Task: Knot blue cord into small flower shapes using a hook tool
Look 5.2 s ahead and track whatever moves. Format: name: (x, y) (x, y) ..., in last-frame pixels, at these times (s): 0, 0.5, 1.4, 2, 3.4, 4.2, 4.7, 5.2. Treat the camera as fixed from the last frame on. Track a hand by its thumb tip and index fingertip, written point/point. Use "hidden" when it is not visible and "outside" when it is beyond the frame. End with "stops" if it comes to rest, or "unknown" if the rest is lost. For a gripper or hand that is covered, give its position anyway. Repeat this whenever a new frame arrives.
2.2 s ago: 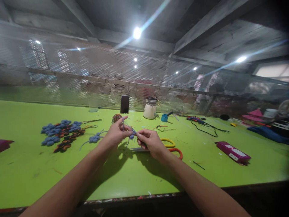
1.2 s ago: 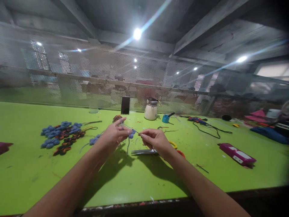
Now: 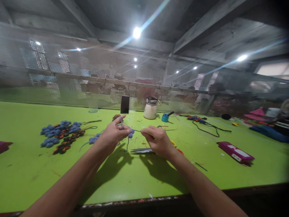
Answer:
left hand: (135, 130)/(127, 116) (137, 130)/(127, 109) (138, 131)/(123, 105) (137, 132)/(127, 116) (136, 133)/(127, 119) (133, 130)/(123, 114) (134, 131)/(121, 114) (131, 131)/(129, 117)
right hand: (145, 134)/(140, 136) (142, 134)/(140, 136) (141, 136)/(141, 137) (139, 133)/(139, 136) (138, 132)/(139, 135) (142, 133)/(141, 134) (144, 133)/(142, 135) (146, 134)/(144, 136)

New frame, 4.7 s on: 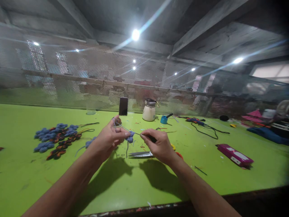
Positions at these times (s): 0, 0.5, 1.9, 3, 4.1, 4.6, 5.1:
thin metal crochet hook: (143, 136) (145, 136) (141, 136) (142, 136) (139, 136) (141, 132) (167, 114)
partly knotted blue cord flower: (130, 138) (127, 138) (131, 135) hidden (134, 139) (140, 141) (164, 120)
left hand: (132, 135)/(119, 117) (128, 135)/(127, 120) (133, 136)/(127, 116) unknown
right hand: (142, 137)/(141, 139) (144, 138)/(142, 140) (143, 138)/(143, 140) (145, 138)/(144, 140) (141, 138)/(135, 132) (138, 134)/(141, 139) (163, 117)/(163, 119)

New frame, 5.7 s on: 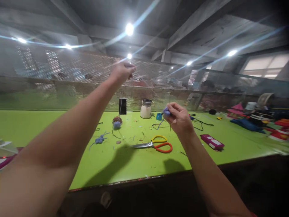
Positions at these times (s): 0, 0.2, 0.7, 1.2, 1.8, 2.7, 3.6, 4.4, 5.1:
thin metal crochet hook: (169, 110) (185, 109) hidden hidden hidden (148, 123) (136, 125) (133, 130) (133, 127)
partly knotted blue cord flower: (167, 112) (183, 111) (157, 125) (152, 116) (148, 124) (146, 125) (136, 131) (132, 134) (131, 131)
ball of blue cord: (117, 125) (117, 125) (111, 131) stops
left hand: (136, 70)/(135, 70) (123, 82)/(122, 82) (82, 105)/(88, 109) (88, 106)/(93, 113) (112, 108)/(116, 107) (121, 118)/(119, 122) (128, 121)/(129, 117) (134, 131)/(122, 117) (133, 127)/(121, 115)
right hand: (168, 106)/(169, 109) (186, 105)/(186, 106) (157, 121)/(160, 123) (151, 113)/(153, 116) (147, 121)/(149, 123) (144, 121)/(146, 123) (135, 127)/(137, 129) (133, 132)/(130, 130) (133, 129)/(132, 125)

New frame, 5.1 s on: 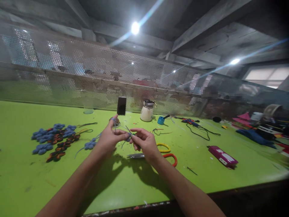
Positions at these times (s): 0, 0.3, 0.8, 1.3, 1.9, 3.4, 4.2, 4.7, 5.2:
thin metal crochet hook: (132, 134) (136, 135) (139, 136) (135, 134) stops
partly knotted blue cord flower: (129, 138) (126, 139) (123, 139) (129, 139) (132, 134) (126, 135) (124, 136) (129, 140) (129, 140)
left hand: (131, 135)/(118, 117) (130, 135)/(119, 117) (125, 136)/(122, 116) (132, 139)/(132, 121) (133, 136)/(126, 113) (129, 135)/(133, 124) (126, 132)/(127, 116) (131, 140)/(136, 126) (131, 137)/(133, 119)
right hand: (131, 136)/(130, 131) (136, 139)/(133, 133) (141, 139)/(136, 138) (137, 138)/(134, 136) (136, 135)/(134, 133) (137, 139)/(136, 137) (137, 136)/(136, 134) (138, 136)/(137, 135) (136, 134)/(135, 134)

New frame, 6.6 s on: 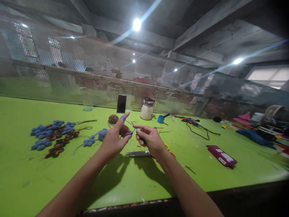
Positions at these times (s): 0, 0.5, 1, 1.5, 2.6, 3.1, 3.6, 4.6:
thin metal crochet hook: (138, 132) (138, 131) (137, 133) (137, 135) (137, 128) (136, 131) (132, 134) (132, 137)
left hand: (130, 134)/(128, 113) (131, 135)/(127, 115) (130, 133)/(129, 117) (132, 135)/(129, 115) (131, 136)/(129, 115) (131, 134)/(125, 112) (129, 132)/(128, 120) (129, 135)/(131, 126)
right hand: (135, 131)/(133, 127) (137, 131)/(133, 126) (138, 137)/(132, 132) (137, 135)/(131, 128) (139, 132)/(133, 126) (140, 135)/(134, 129) (141, 138)/(133, 135) (142, 141)/(132, 138)

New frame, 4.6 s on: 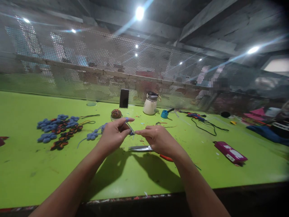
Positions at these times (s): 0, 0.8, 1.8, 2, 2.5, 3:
thin metal crochet hook: (135, 132) (136, 138) (132, 126) (132, 126) (138, 130) (137, 129)
partly knotted blue cord flower: (132, 133) (133, 138) (128, 128) stops
left hand: (131, 129)/(134, 120) (133, 135)/(140, 131) (131, 125)/(124, 113) (130, 126)/(122, 111) (129, 127)/(128, 115) (131, 127)/(133, 117)
right hand: (145, 135)/(134, 133) (146, 141)/(139, 141) (135, 130)/(130, 126) (139, 130)/(132, 125) (138, 133)/(134, 132) (138, 131)/(135, 130)

